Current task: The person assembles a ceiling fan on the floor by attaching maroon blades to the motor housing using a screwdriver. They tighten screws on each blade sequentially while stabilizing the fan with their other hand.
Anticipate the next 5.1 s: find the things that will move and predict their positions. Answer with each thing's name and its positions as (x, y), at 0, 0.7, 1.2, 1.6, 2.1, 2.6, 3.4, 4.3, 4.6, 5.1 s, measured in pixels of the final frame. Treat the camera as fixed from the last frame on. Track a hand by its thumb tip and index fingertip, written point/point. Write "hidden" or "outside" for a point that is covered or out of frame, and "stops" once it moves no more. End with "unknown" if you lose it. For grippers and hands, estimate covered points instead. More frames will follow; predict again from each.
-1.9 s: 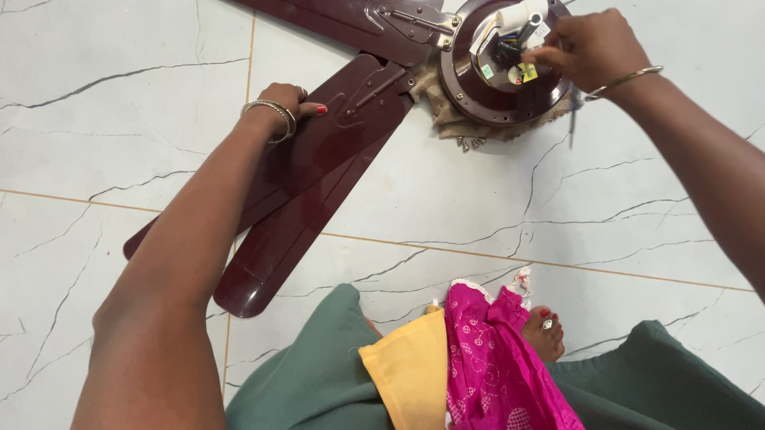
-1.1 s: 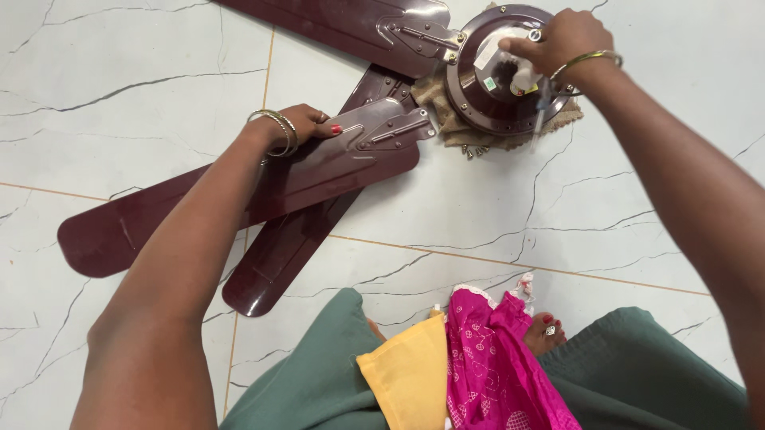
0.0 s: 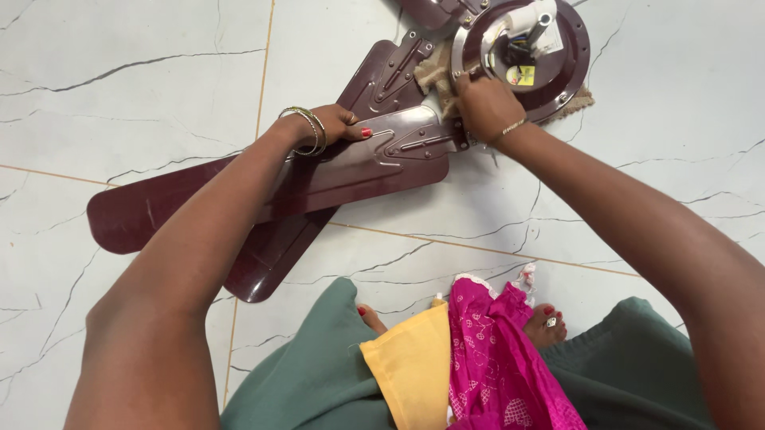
maroon fan blade: (293, 182) (359, 190) (360, 213) (354, 220) (354, 216) (354, 214) (359, 217) (373, 230) stops
round maroon fan motor housing: (522, 60) (504, 62) stops
clear-handled screwdriver: hidden (542, 152) (543, 158) (524, 200) (515, 203) (505, 207) (498, 205) (480, 146) (481, 144) (488, 147)
small metal screw: hidden hidden hidden hidden hidden hidden (478, 172) (464, 107) stops
left hand: (372, 135)/(352, 146) (398, 139)/(385, 146) (391, 151)/(375, 155) (383, 159)/(369, 167) (378, 156)/(365, 171) (383, 153)/(371, 163) (392, 157)/(379, 169) (390, 165)/(372, 187) (391, 167)/(374, 188) (399, 188)/(380, 183)
right hand: (461, 103)/(466, 88) (508, 107)/(523, 109) (519, 134)/(521, 126) (492, 154)/(482, 147) (485, 158)/(469, 142) (472, 166)/(472, 157) (483, 172)/(481, 161) (468, 109)/(467, 99) stops

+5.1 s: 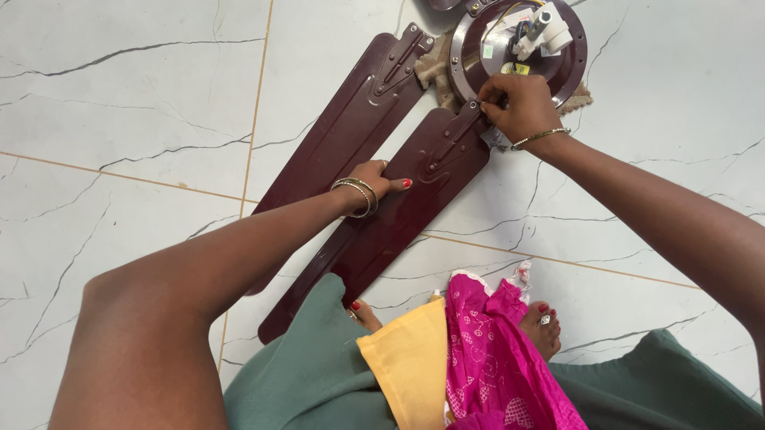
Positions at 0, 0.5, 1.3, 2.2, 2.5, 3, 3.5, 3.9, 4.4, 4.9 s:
maroon fan blade: (380, 225) (377, 228) (371, 224) (368, 244) (387, 250) (417, 247) (411, 230) (395, 215) (402, 218) (402, 218)
clear-handled screwdriver: (502, 143) (504, 137) (500, 176) (489, 182) (482, 202) (493, 220) (505, 203) (542, 142) (512, 129) (508, 131)
small metal screw: (479, 103) (491, 107) (477, 148) (465, 152) hidden hidden hidden (519, 112) (488, 98) (483, 98)
left hand: (409, 184)/(390, 178) (411, 185)/(393, 162) (410, 233)/(437, 181) (400, 214)/(389, 172) (409, 216)/(414, 194) (434, 234)/(424, 222) (420, 175)/(412, 194) (418, 153)/(398, 147) (426, 158)/(408, 166) (429, 157)/(409, 152)
right hand: (484, 106)/(483, 97) (498, 108)/(500, 105) (488, 152)/(476, 142) (480, 157)/(470, 145) (467, 180)/(447, 155) (490, 198)/(478, 189) (501, 180)/(481, 153) (526, 119)/(517, 102) (492, 102)/(490, 90) (488, 100)/(484, 88)

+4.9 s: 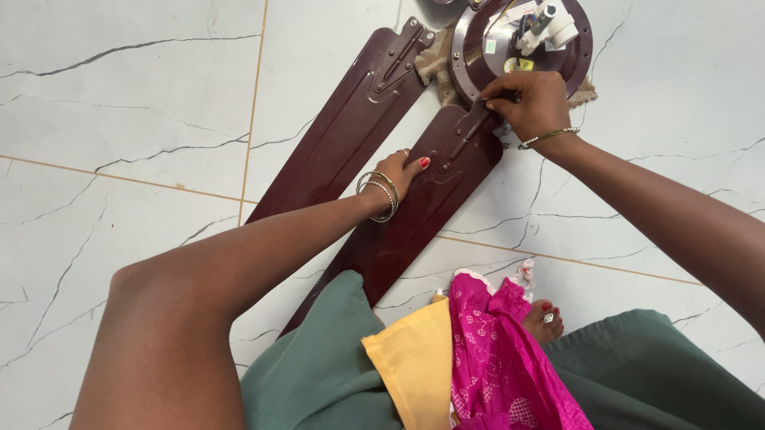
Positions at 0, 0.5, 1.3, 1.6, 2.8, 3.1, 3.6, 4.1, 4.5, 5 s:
clear-handled screwdriver: (508, 134) (509, 137) (512, 141) (507, 142) (511, 145) (511, 142) (514, 129) (517, 115) (520, 105) (513, 71)
left hand: (428, 159)/(407, 153) (432, 156)/(409, 151) (428, 159)/(406, 156) (426, 159)/(406, 159) (430, 167)/(411, 173) (431, 168)/(411, 173) (428, 163)/(408, 179) (428, 164)/(408, 173) (425, 165)/(405, 177) (430, 163)/(409, 168)
right hand: (488, 102)/(483, 90) (493, 101)/(486, 100) (490, 101)/(479, 101) (486, 100)/(479, 93) (492, 104)/(486, 101) (490, 104)/(487, 99) (496, 112)/(479, 104) (495, 107)/(479, 102) (493, 73)/(510, 71) (519, 60)/(523, 50)

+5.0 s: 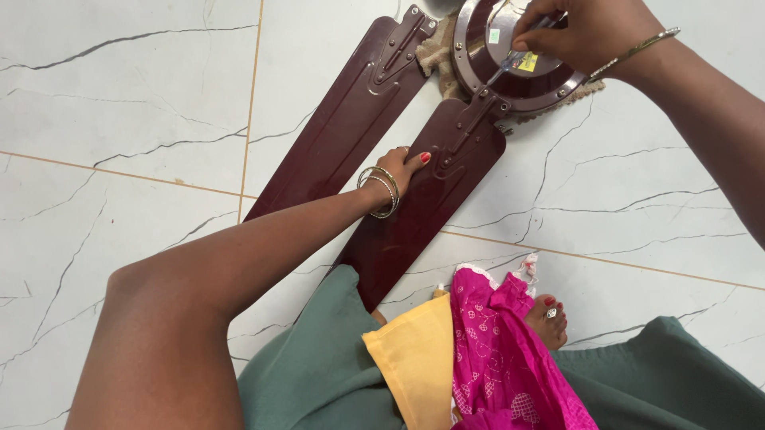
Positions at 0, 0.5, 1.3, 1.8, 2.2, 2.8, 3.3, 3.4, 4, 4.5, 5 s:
clear-handled screwdriver: (514, 57) (511, 57) (502, 72) (500, 69) (498, 68) (500, 70) (498, 68) (496, 69) (498, 63) (500, 113) (548, 245)
right hand: (520, 46)/(524, 36) (512, 49)/(516, 41) (515, 69)/(499, 65) (484, 83)/(503, 63) (498, 78)/(505, 53) (492, 73)/(505, 51) (498, 80)/(500, 58) (491, 69)/(508, 50) (496, 69)/(509, 51) (500, 85)/(472, 83) (507, 117)/(501, 117)

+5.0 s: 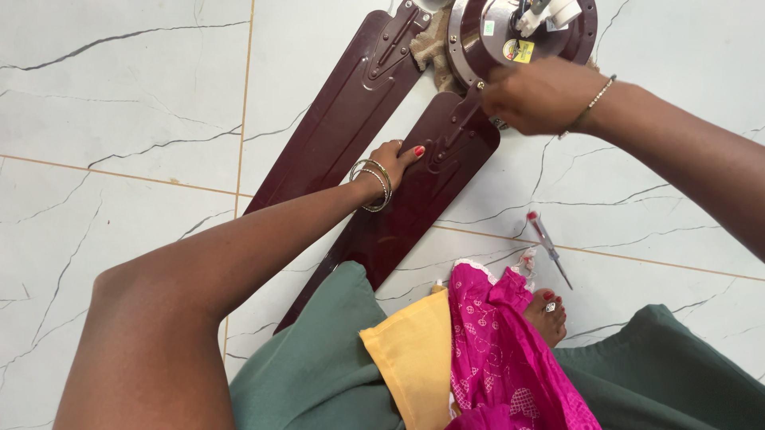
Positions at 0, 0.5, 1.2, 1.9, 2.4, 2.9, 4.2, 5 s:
maroon fan blade: (393, 209) (392, 209) (390, 211) (391, 210) (389, 211) (389, 209) (387, 211) (363, 211)
clear-handled screwdriver: (546, 244) (551, 255) (511, 60) (505, 58) (496, 63) (490, 64) (565, 132) (534, 141)
left hand: (424, 148)/(402, 153) (423, 148)/(400, 162) (420, 150)/(401, 166) (421, 149)/(401, 164) (421, 148)/(400, 162) (420, 147)/(400, 159) (421, 149)/(398, 157) (410, 141)/(384, 150)
right hand: (505, 116)/(499, 116) (525, 235)/(531, 223) (525, 47)/(526, 38) (530, 45)/(519, 41) (493, 39)/(498, 29) (496, 56)/(497, 45) (524, 85)/(525, 75) (502, 87)/(510, 48)

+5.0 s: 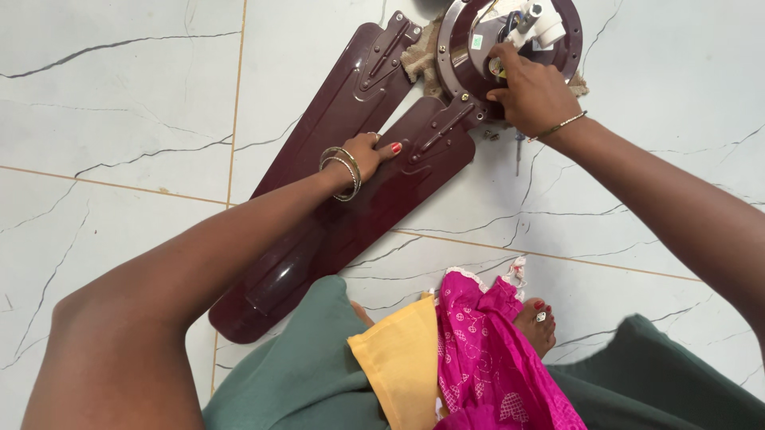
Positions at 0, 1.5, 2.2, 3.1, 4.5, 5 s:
maroon fan blade: (355, 215) (325, 153) (331, 165) (328, 177) stops
clear-handled screwdriver: (520, 146) (520, 172) (492, 150) (478, 134) (476, 52) (464, 63)
small metal screw: hidden (469, 140) (467, 102) (447, 91) (452, 85) (452, 85)
left hand: (401, 145)/(376, 155) (370, 98)/(346, 93) (379, 173)/(374, 68) (372, 186)/(376, 80) (376, 183)/(378, 78) (377, 181)/(377, 76)
right hand: (489, 92)/(497, 55) (476, 149)/(464, 140) (472, 106)/(468, 97) (453, 89)/(449, 86) (480, 38)/(480, 34) (468, 61)/(457, 45)

